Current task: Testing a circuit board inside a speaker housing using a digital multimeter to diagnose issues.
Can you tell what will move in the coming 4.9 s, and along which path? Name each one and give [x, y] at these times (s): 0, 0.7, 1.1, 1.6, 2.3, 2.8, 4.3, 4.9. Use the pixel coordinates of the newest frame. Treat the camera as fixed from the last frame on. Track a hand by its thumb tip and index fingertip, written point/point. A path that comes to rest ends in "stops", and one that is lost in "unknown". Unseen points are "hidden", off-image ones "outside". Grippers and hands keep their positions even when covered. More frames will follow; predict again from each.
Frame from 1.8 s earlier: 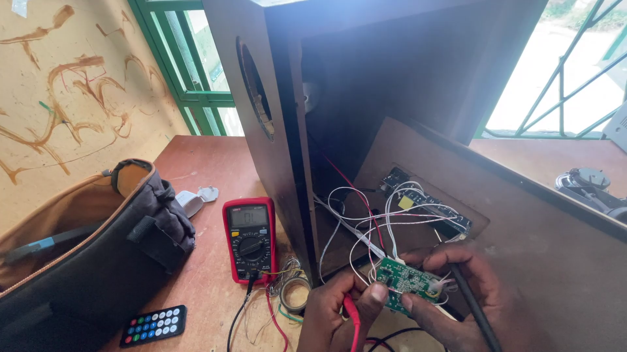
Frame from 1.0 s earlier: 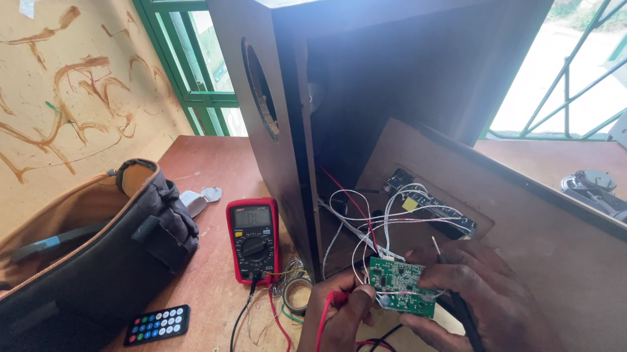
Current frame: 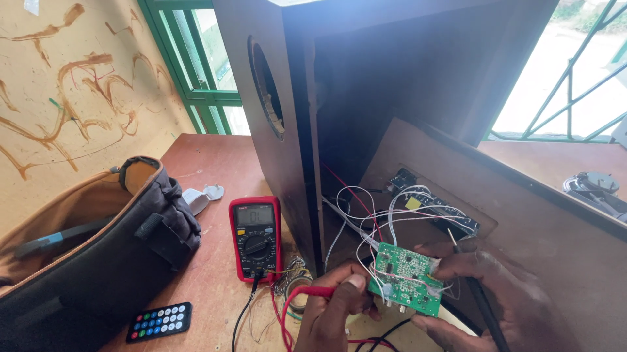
green circuit board: [406, 279] [407, 266] [408, 266] [416, 259] [410, 266] [406, 266] [392, 256] [391, 255]
red multimeter probe: [321, 291] [368, 337] [373, 338] [388, 330] [395, 306] [393, 308] [379, 300] [378, 299]
black multimeter probe: [483, 305] [481, 302] [481, 302] [490, 300] [483, 302] [488, 281] [449, 314] [451, 311]
left hand: [360, 277]/[377, 293] [385, 345]/[382, 320] [390, 341]/[391, 320] [383, 321]/[408, 295] [394, 322]/[398, 273] [394, 320]/[394, 273] [384, 306]/[379, 261] [383, 304]/[375, 261]
right hand: [417, 321]/[435, 277] [415, 311]/[444, 270] [412, 312]/[443, 271] [418, 300]/[448, 269] [439, 300]/[431, 267] [500, 324]/[488, 252] [412, 308]/[415, 284] [409, 303]/[408, 286]

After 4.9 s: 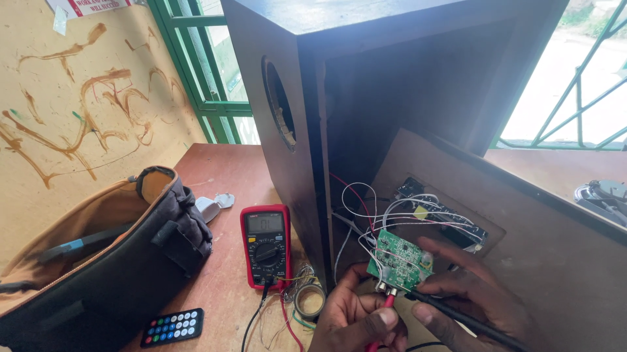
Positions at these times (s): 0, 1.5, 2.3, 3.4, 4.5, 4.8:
red multimeter probe: [388, 306] [394, 311] [395, 325] [401, 319] [399, 318] [399, 323]
black multimeter probe: [460, 319] [475, 316] [479, 315] [471, 321] [470, 322] [477, 318]
left hand: [392, 311]/[384, 269] [400, 319]/[391, 270] [404, 340]/[393, 266] [407, 331]/[396, 272] [406, 330]/[388, 268] [408, 339]/[394, 269]
right hand: [419, 310]/[417, 294] [431, 306]/[430, 299] [434, 305]/[432, 297] [431, 312]/[431, 298] [431, 312]/[431, 305] [436, 309]/[432, 298]

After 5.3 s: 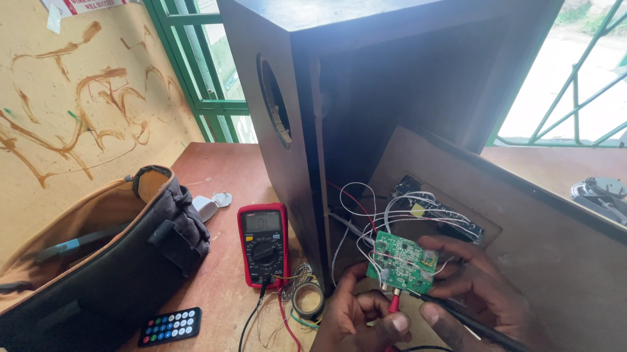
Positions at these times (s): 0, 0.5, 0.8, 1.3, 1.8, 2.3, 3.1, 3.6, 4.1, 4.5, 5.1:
left hand: [403, 317]/[373, 266] [407, 315]/[383, 274] [404, 313]/[402, 289] [402, 313]/[396, 272] [400, 314]/[389, 265] [396, 319]/[393, 262] [401, 320]/[392, 267] [405, 325]/[391, 263] [405, 330]/[398, 260] [406, 333]/[396, 260] [398, 324]/[382, 264]

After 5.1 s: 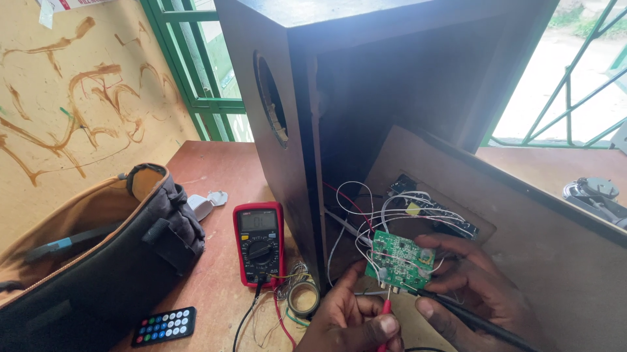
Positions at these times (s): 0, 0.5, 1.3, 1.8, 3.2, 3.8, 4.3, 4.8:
red multimeter probe: [386, 309] [368, 298] hidden hidden hidden hidden hidden hidden
black multimeter probe: [466, 314] [471, 313] [492, 323] [496, 323] [505, 322] [510, 323] stops
left hand: [393, 321]/[378, 262] [381, 304]/[362, 277] [406, 327]/[393, 286] [388, 297]/[386, 287] [406, 314]/[399, 316] [407, 330]/[409, 296] [414, 351]/[408, 304] [403, 323]/[400, 318]
right hand: [423, 304]/[421, 296] [423, 301]/[428, 297] [434, 305]/[436, 305] [435, 304]/[433, 303] [441, 304]/[439, 304] [444, 304]/[440, 304] [450, 305]/[445, 306] [450, 303]/[445, 304]

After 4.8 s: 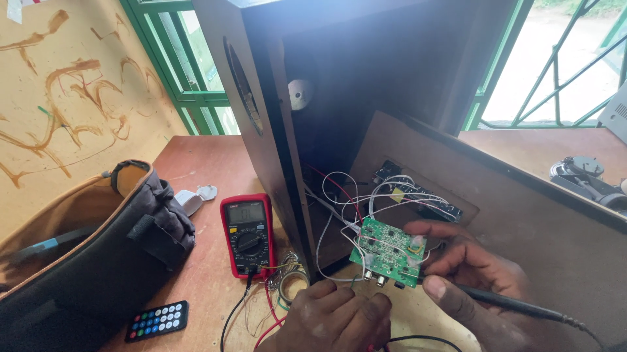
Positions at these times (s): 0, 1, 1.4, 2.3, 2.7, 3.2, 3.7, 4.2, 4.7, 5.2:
green circuit board: [389, 251] [382, 248] [382, 248] [381, 248] [383, 249] [389, 241] [396, 237] [396, 244] [392, 243] [385, 248]
red multimeter probe: hidden [347, 304] [349, 304] [350, 304] [349, 318] [348, 294] [346, 265] [342, 270] [338, 276] [334, 281]
black multimeter probe: [492, 298] [471, 299] [468, 297] [468, 298] [473, 298] [476, 294] [491, 290] [490, 295] [477, 299] [461, 303]
left hand: [385, 304]/[382, 299] [391, 289]/[397, 288] [391, 289]/[394, 290] [387, 290]/[393, 295] [351, 286]/[388, 316] [370, 279]/[366, 278] [355, 285]/[372, 281] [364, 281]/[363, 277] [371, 286]/[368, 282] [357, 273]/[354, 279]
right hand: [430, 282]/[426, 284] [418, 284]/[416, 281] [415, 282]/[415, 281] [416, 283]/[414, 283] [419, 282]/[418, 280] [429, 279]/[429, 272] [436, 271]/[435, 268] [431, 274]/[433, 271] [421, 278]/[422, 275] [411, 285]/[417, 282]

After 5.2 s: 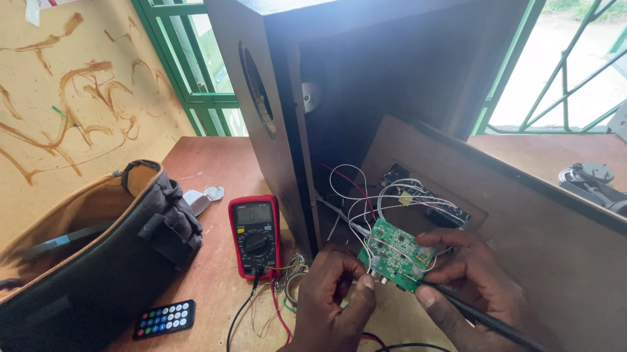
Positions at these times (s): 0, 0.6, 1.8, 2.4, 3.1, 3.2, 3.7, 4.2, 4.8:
green circuit board: [396, 254] [399, 252] [406, 256] [401, 251] [406, 253] [406, 252] [404, 250] [409, 241] [408, 240]
red multimeter probe: [344, 286] [347, 262] hidden hidden hidden hidden [358, 279] [382, 299] [388, 303]
black multimeter probe: [473, 312] [457, 315] [459, 315] [474, 310] [496, 308] [491, 309] [487, 307] [493, 300] [491, 303]
left hand: [368, 279]/[364, 285] [379, 274]/[367, 269] [378, 277]/[374, 264] [362, 267]/[360, 267] [361, 282]/[352, 268] [338, 287]/[350, 274] [367, 283]/[359, 250] [392, 309]/[380, 286] [397, 310]/[383, 298]
right hand: [422, 293]/[428, 290] [402, 292]/[446, 303] [394, 275]/[451, 302] [405, 289]/[442, 300] [417, 288]/[473, 302] [413, 289]/[428, 234] [417, 287]/[470, 299] [421, 275]/[473, 295] [422, 280]/[471, 297]

